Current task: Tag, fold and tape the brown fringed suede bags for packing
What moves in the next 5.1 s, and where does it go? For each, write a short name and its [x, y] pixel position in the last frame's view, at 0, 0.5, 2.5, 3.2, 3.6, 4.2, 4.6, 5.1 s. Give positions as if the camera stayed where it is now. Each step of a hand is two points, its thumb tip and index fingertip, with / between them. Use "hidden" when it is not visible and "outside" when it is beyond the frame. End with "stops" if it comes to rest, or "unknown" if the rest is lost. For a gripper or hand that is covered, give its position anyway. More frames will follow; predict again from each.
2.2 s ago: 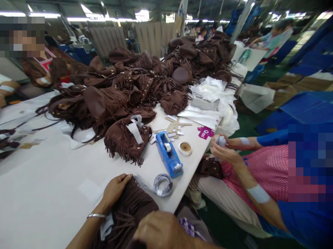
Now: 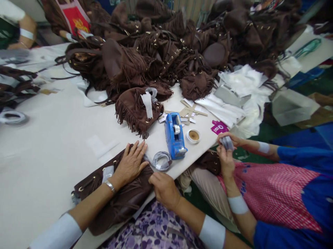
brown fringed suede bag with wrapped straps: [117, 192] [112, 195] [114, 194] [115, 187] [116, 183] [114, 183] [99, 203] [109, 188]
left hand: [147, 162]/[147, 146] [138, 203]/[136, 195] unknown
right hand: [155, 184]/[150, 186] [151, 188]/[144, 182] [138, 199]/[130, 194] [143, 200]/[130, 202] [139, 193]/[124, 193] [140, 212]/[124, 194] [91, 217]/[82, 210] [75, 183]/[78, 170]

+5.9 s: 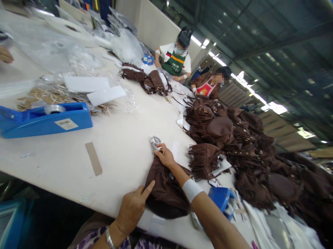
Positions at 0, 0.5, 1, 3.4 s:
brown fringed suede bag with wrapped straps: [169, 189] [171, 189] [173, 186] [177, 175]
left hand: [140, 193]/[152, 181] [142, 191]/[153, 177] [152, 193]/[163, 189] unknown
right hand: [156, 150]/[157, 147] [158, 161]/[161, 153] [174, 211]/[169, 199] [179, 171]/[184, 161]

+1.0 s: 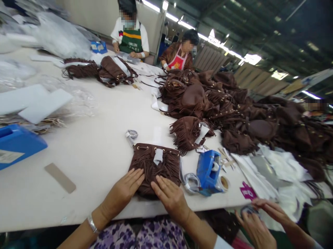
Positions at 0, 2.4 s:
brown fringed suede bag with wrapped straps: [155, 169] [160, 157]
right hand: [160, 191]/[152, 183] [163, 153]/[164, 142]

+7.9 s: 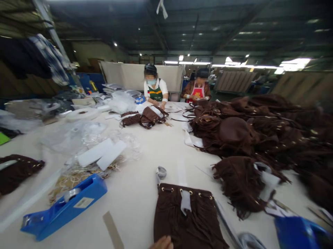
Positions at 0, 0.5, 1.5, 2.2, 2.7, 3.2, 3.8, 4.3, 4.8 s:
brown paper hang tag with string: hidden [114, 166] [118, 174] [129, 176] [137, 177] [136, 179] [135, 187] [136, 182] [139, 175]

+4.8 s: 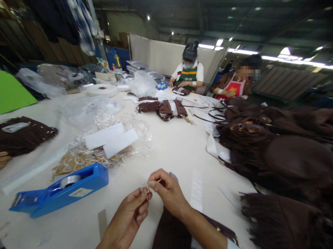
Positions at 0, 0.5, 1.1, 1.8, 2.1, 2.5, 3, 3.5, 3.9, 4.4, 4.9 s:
brown paper hang tag with string: [146, 189] [169, 187] [191, 189] [189, 182] [195, 177] [188, 173] [187, 173] [187, 174] [186, 173] [184, 175] [184, 175]
left hand: [148, 190]/[150, 193] [172, 185]/[172, 186] [189, 173]/[179, 180] [184, 175]/[181, 181] [165, 194]/[176, 194] [161, 192]/[169, 193] [162, 191]/[164, 193] stops
right hand: [150, 182]/[150, 185] [171, 186]/[168, 184] [187, 174]/[185, 176] [193, 171]/[189, 171] [197, 176]/[195, 178] [178, 195]/[175, 195] [176, 196]/[174, 196] [174, 193]/[172, 193] [173, 194]/[171, 193] [172, 195]/[169, 195] [171, 194]/[169, 196]

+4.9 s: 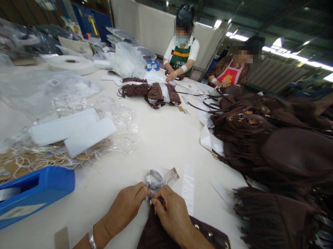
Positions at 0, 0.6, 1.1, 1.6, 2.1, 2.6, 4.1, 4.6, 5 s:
left hand: [144, 195]/[147, 197] [146, 209]/[148, 209] [148, 204]/[149, 208] [149, 203]/[147, 211] [143, 203]/[141, 214] [148, 202]/[147, 214] [144, 207]/[142, 216] [145, 210]/[144, 216] [143, 207]/[144, 211]
right hand: [157, 200]/[155, 202] [157, 201]/[154, 203] [157, 201]/[154, 204] [158, 202]/[155, 204] [158, 202]/[154, 205] [158, 204]/[154, 205] [154, 211]/[145, 202] [150, 207]/[144, 204] [151, 208]/[149, 205]

